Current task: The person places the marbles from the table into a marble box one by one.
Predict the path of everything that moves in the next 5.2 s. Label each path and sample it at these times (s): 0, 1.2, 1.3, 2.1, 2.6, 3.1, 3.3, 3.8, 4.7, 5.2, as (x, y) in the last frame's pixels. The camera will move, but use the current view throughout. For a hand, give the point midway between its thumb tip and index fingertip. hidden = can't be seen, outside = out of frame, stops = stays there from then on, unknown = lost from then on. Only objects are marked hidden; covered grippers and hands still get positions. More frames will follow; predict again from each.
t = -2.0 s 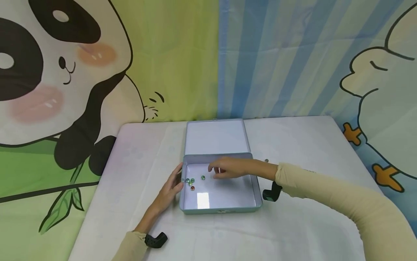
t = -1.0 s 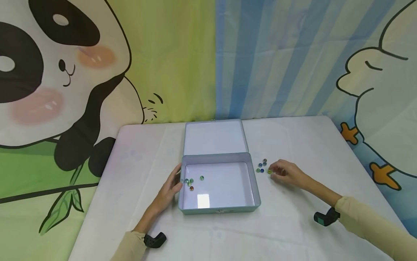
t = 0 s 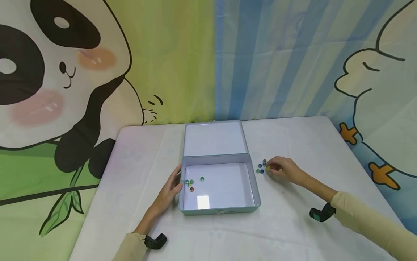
yellow glass marble: (268, 168) (204, 162) (200, 164) (192, 170) (186, 175) stops
dark brownish glass marble: (265, 161) (265, 161) (265, 161) (265, 161) (265, 161) (265, 161) (265, 161) (265, 161) (263, 158) (254, 155)
right hand: (268, 170) (203, 166) (199, 168) (191, 177) (193, 172) (243, 143) (262, 148) (264, 158) (265, 157) (255, 156)

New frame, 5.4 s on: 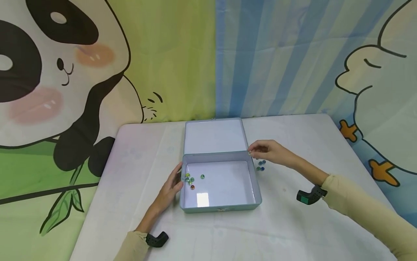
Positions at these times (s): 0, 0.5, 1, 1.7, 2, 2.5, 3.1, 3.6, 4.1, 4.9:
dark brownish glass marble: (250, 152) (216, 158) (206, 169) (207, 172) (208, 177) stops
light blue glass marble: (264, 162) (264, 162) (264, 162) (264, 162) (264, 162) (264, 162) (263, 162) (266, 159) (257, 152) (221, 158)
right hand: (249, 154) (215, 161) (206, 173) (207, 174) (210, 168) (251, 150) (264, 163) (266, 159) (257, 154) (221, 161)

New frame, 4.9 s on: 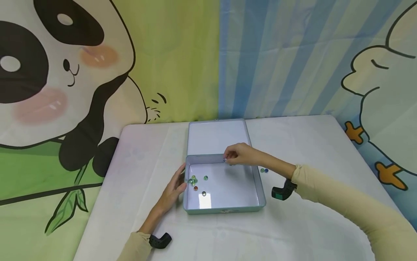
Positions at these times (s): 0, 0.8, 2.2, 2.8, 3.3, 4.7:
light blue glass marble: (225, 159) (211, 173) (198, 192) stops
dark blue glass marble: (267, 170) (267, 170) (267, 170) (267, 170) (267, 170) (254, 158)
right hand: (225, 162) (210, 175) (230, 155) (268, 166) (266, 172) (254, 160)

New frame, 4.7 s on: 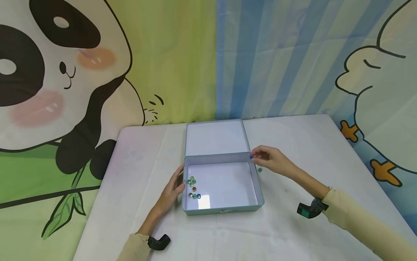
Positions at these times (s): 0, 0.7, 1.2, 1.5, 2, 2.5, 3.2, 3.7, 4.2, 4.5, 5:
dark blue glass marble: (251, 157) (213, 165) (207, 171) (206, 175) (206, 175) (198, 191) stops
right hand: (251, 160) (213, 167) (206, 174) (204, 178) (205, 178) (205, 172) (251, 149) (260, 167) (259, 174) (259, 174) (261, 166)

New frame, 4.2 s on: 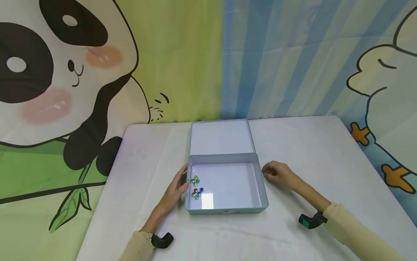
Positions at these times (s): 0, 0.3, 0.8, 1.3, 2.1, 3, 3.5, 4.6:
green glass marble: (264, 172) (264, 172) (267, 166) (264, 162) (229, 158) (207, 172) (207, 175) (211, 185)
right hand: (264, 175) (264, 176) (267, 168) (263, 164) (227, 161) (206, 174) (206, 178) (226, 161)

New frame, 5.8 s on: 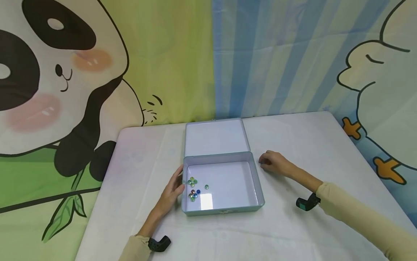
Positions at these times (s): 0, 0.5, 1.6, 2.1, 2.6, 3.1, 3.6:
teal glass marble: (261, 163) (261, 163) (249, 154) (222, 153) (201, 166) (201, 175) (202, 177)
right hand: (260, 165) (260, 165) (248, 157) (221, 156) (199, 169) (200, 177) (200, 179)

